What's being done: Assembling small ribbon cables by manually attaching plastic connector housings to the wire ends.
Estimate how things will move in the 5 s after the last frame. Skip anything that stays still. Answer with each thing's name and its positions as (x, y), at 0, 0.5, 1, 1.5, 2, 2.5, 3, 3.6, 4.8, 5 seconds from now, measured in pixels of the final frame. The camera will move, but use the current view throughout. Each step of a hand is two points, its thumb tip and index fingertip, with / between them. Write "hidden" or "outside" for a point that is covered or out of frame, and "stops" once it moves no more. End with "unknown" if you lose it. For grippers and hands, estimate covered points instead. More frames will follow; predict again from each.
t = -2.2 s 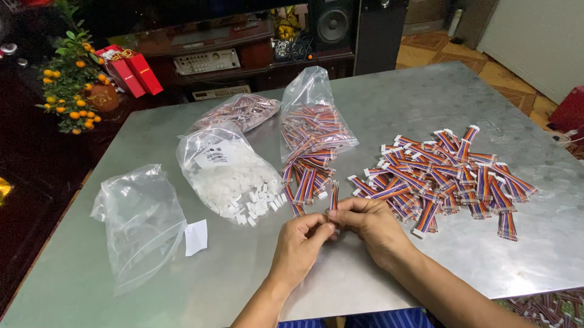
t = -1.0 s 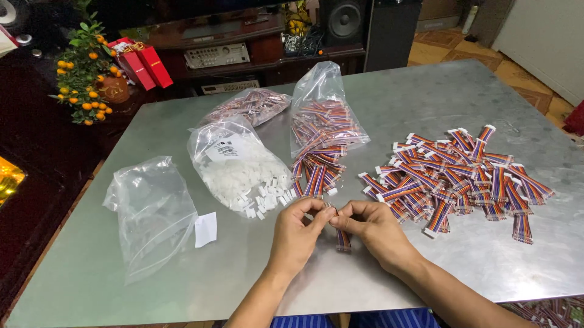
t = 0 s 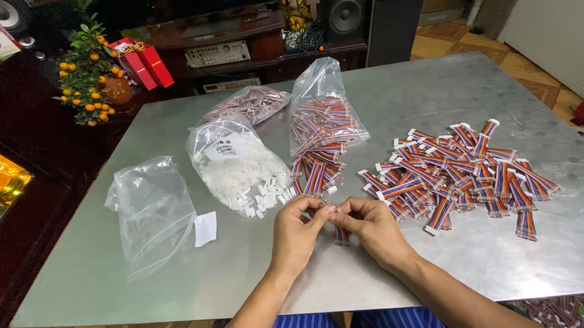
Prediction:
striped ribbon cable: (339, 225) (340, 227) (341, 230) (340, 228) (342, 225) (341, 224) (343, 224) (344, 231) (359, 199) (358, 200)
left hand: (331, 207)/(327, 215) (331, 205)/(330, 212) (334, 208)/(334, 213) (332, 211)/(331, 216) (329, 206)/(327, 213) (331, 205)/(330, 211) (330, 202)/(332, 209) (339, 205)/(335, 207) (336, 195)/(331, 189) (338, 194)/(334, 187)
right hand: (329, 213)/(339, 225) (329, 216)/(338, 225) (327, 217)/(341, 227) (329, 213)/(339, 226) (330, 211)/(340, 223) (331, 209)/(342, 222) (332, 211)/(344, 221) (329, 221)/(335, 226) (350, 189)/(349, 194) (348, 189)/(348, 194)

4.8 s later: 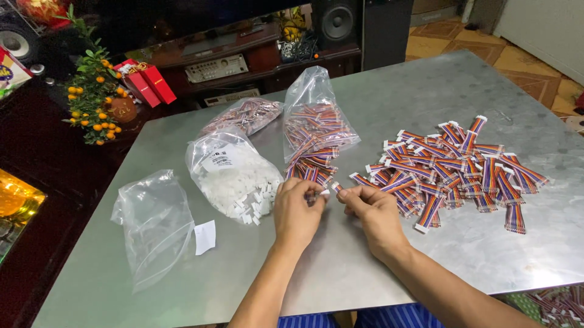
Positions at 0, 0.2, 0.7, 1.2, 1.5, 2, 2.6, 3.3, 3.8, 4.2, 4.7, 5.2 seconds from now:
striped ribbon cable: (348, 201) (347, 202) (345, 203) (339, 210) (335, 211) (335, 213) (337, 214) (339, 213) (340, 216) (341, 217) (347, 218) (349, 219)
white plastic connector housing: (325, 192) (325, 192) (318, 199) (309, 209) (310, 208) (311, 206) (313, 207) (315, 208) (317, 212) (318, 212) (324, 213) (325, 215)
left hand: (326, 198)/(321, 193) (330, 197)/(325, 191) (320, 216)/(323, 210) (316, 211)/(313, 206) (311, 212)/(315, 207) (307, 206)/(313, 198) (310, 207)/(316, 199) (311, 208)/(317, 200) (312, 209)/(318, 203) (314, 210)/(319, 203) (321, 219)/(322, 205) (321, 219)/(325, 206)
right hand: (339, 192)/(338, 197) (336, 192)/(337, 197) (338, 195)/(339, 203) (331, 204)/(330, 210) (328, 206)/(328, 215) (326, 211)/(325, 216) (326, 214)/(323, 218) (327, 213)/(325, 217) (327, 212)/(331, 223) (328, 212)/(333, 224) (337, 215)/(338, 221) (332, 220)/(334, 225)

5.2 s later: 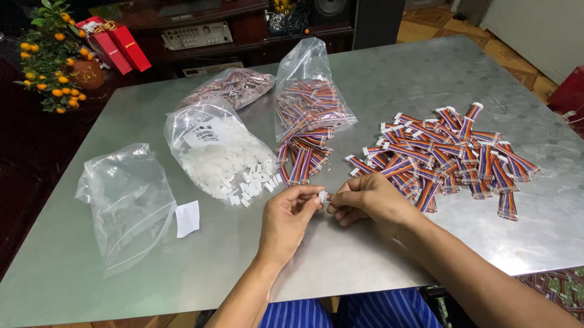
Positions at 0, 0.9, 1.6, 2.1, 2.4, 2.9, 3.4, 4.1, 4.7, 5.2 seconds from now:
striped ribbon cable: (347, 201) (344, 195) (345, 198) (344, 198) (345, 199) (346, 197) (343, 195) (341, 196) (342, 195) (335, 204)
left hand: (318, 200)/(322, 187) (317, 200)/(318, 190) (319, 202)/(322, 192) (321, 204)/(323, 191) (321, 204)/(323, 191) (320, 203)/(323, 190) (318, 200)/(321, 188) (318, 195)/(322, 184) (312, 187)/(320, 181) (314, 189)/(315, 205)
right hand: (329, 202)/(331, 207) (334, 198)/(330, 195) (335, 204)/(333, 202) (335, 205)/(336, 205) (335, 206)/(338, 207) (335, 202)/(339, 203) (327, 193)/(330, 204) (328, 198)/(334, 205) (326, 193)/(330, 201) (322, 193)/(325, 204)

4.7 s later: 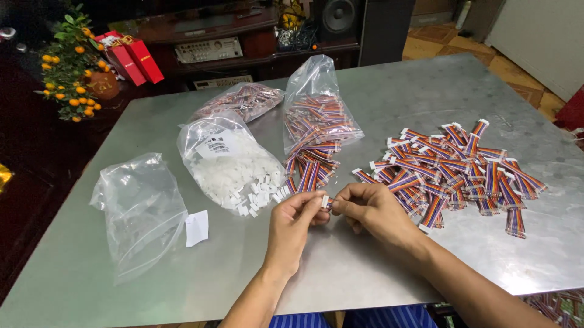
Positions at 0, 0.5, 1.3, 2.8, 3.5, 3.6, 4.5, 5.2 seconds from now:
striped ribbon cable: (348, 208) (341, 216) (340, 218) (351, 206) (349, 206) (348, 208) (376, 183) (376, 183)
white plastic connector housing: (326, 201) (322, 207) (322, 204) (337, 187) (332, 190) (330, 192) (358, 173) (358, 173)
striped ribbon cable: hidden (307, 176) (307, 176) (309, 179) (305, 199) (306, 195) (327, 204) (339, 216)
left hand: (319, 199)/(326, 193) (321, 200)/(321, 217) (318, 198)/(317, 215) (319, 190)/(306, 187) (321, 215)/(310, 221) (323, 212)/(318, 211) (329, 220)/(313, 217) (334, 226)/(326, 210)
right hand: (333, 205)/(337, 213) (329, 205)/(332, 216) (325, 210)/(330, 219) (341, 200)/(337, 203) (339, 197)/(341, 204) (337, 200)/(340, 205) (326, 218)/(326, 220) (333, 208)/(341, 215)

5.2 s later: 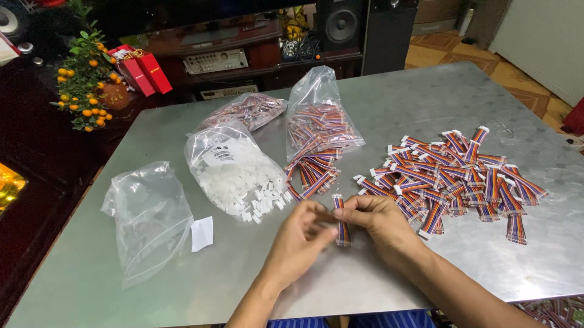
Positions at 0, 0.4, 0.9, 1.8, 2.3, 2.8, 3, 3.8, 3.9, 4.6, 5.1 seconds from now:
striped ribbon cable: (341, 220) (335, 236) (340, 238) (335, 225) (345, 210) (345, 212) (346, 209) (342, 214) (342, 214) (347, 218) (350, 221)
white plastic connector housing: hidden hidden hidden hidden hidden hidden hidden (319, 207) (319, 207) (326, 213) (330, 216)
left hand: (336, 231)/(329, 216) (330, 218)/(328, 223) (332, 219)/(330, 220) (319, 212)/(314, 217) (284, 213)/(288, 211) (302, 213)/(299, 215) (318, 210)/(318, 207) (314, 207)/(319, 198) (314, 207)/(320, 199) (322, 211)/(326, 203) (324, 219)/(330, 207)
right hand: (335, 213)/(343, 220) (322, 226)/(333, 236) (326, 227)/(339, 236) (324, 220)/(325, 228) (338, 206)/(340, 213) (336, 206)/(338, 214) (337, 203)/(341, 214) (333, 212)/(331, 219) (334, 213)/(330, 218) (336, 215)/(336, 227) (340, 219)/(339, 229)

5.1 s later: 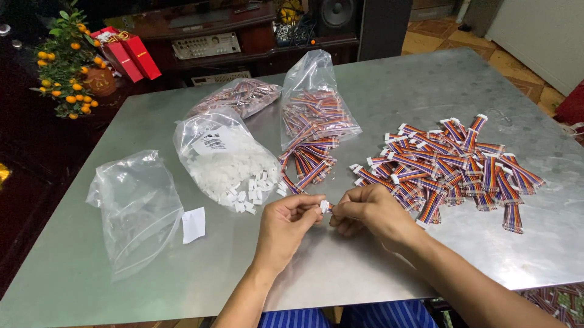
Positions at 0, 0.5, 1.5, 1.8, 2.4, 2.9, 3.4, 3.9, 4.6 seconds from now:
striped ribbon cable: (346, 211) (343, 211) (338, 213) (336, 217) (333, 217) (334, 217) (336, 218) (386, 164) (387, 165)
striped ribbon cable: hidden hidden hidden hidden hidden (310, 176) (310, 176) (313, 173) (325, 194)
left hand: (320, 210)/(325, 197) (317, 209)/(324, 200) (314, 200)/(323, 199) (316, 202)/(320, 211) (313, 199)/(315, 217) (315, 200)/(313, 219) (319, 203)/(315, 220) (303, 188)/(303, 173) (326, 216)/(314, 197)
right hand: (335, 210)/(335, 220) (330, 207)/(336, 217) (325, 210)/(330, 217) (325, 207)/(325, 217) (319, 213)/(324, 219) (320, 210)/(325, 220) (321, 210)/(329, 222) (358, 189)/(365, 176) (326, 213)/(324, 214)

